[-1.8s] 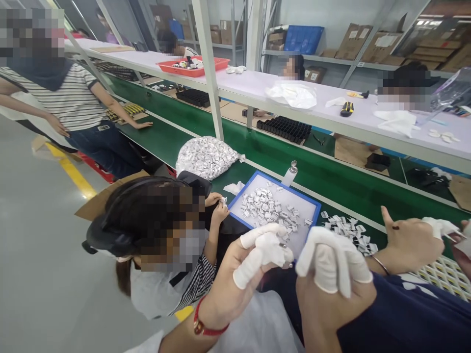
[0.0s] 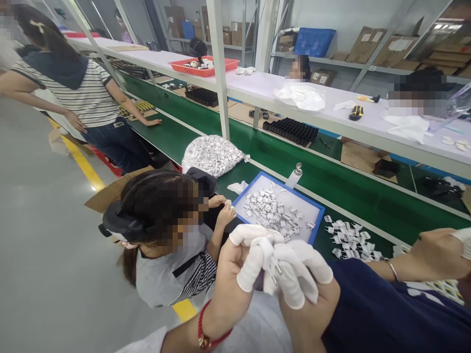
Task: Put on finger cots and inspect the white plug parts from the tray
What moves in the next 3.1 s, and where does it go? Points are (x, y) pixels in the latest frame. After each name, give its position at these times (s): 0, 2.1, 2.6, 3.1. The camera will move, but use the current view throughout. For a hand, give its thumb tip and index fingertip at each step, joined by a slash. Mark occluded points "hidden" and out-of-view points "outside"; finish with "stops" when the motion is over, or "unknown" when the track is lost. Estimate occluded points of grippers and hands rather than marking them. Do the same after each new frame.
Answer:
white plug part: (268, 256) (256, 221) (257, 225) (257, 219)
white wiping cloth: (290, 270) (293, 256) (276, 246) hidden
left hand: (267, 246)/(271, 242) (245, 213)/(256, 202) (262, 224)/(256, 211) (256, 221)/(252, 212)
right hand: (280, 254)/(276, 258) (287, 253)/(294, 238) (273, 239)/(272, 225) unknown

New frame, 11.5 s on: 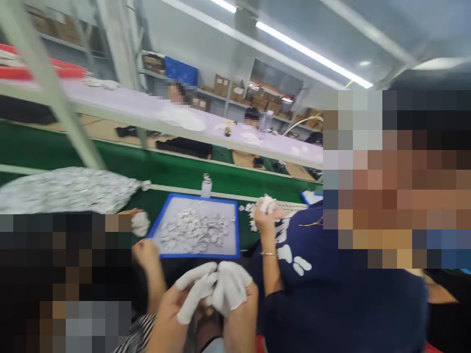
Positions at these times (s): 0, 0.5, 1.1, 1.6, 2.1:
white plug part: (210, 281) (174, 336) outside outside outside
white wiping cloth: (225, 289) (236, 339) (220, 332) outside hidden
left hand: (209, 287)/(211, 285) outside/(176, 296) outside/(142, 329) outside outside/(134, 333)
right hand: (255, 214)/(248, 212) (268, 202)/(268, 209) (252, 219)/(245, 211) outside unknown

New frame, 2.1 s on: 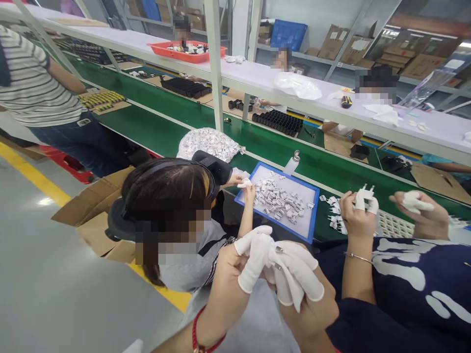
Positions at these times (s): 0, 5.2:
white plug part: (272, 251) (248, 267)
left hand: (272, 247)/(277, 235) (259, 279)/(248, 243)

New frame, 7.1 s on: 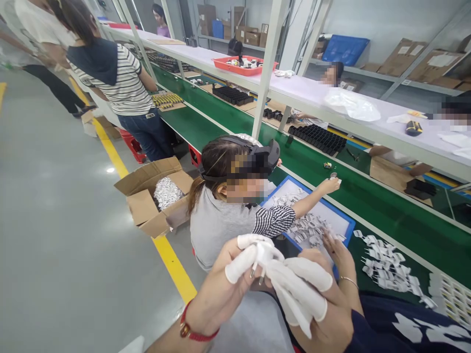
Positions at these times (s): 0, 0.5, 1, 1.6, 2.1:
white plug part: hidden (279, 264) (293, 289) hidden hidden
white wiping cloth: hidden (335, 297) (323, 298) (309, 299) (304, 292)

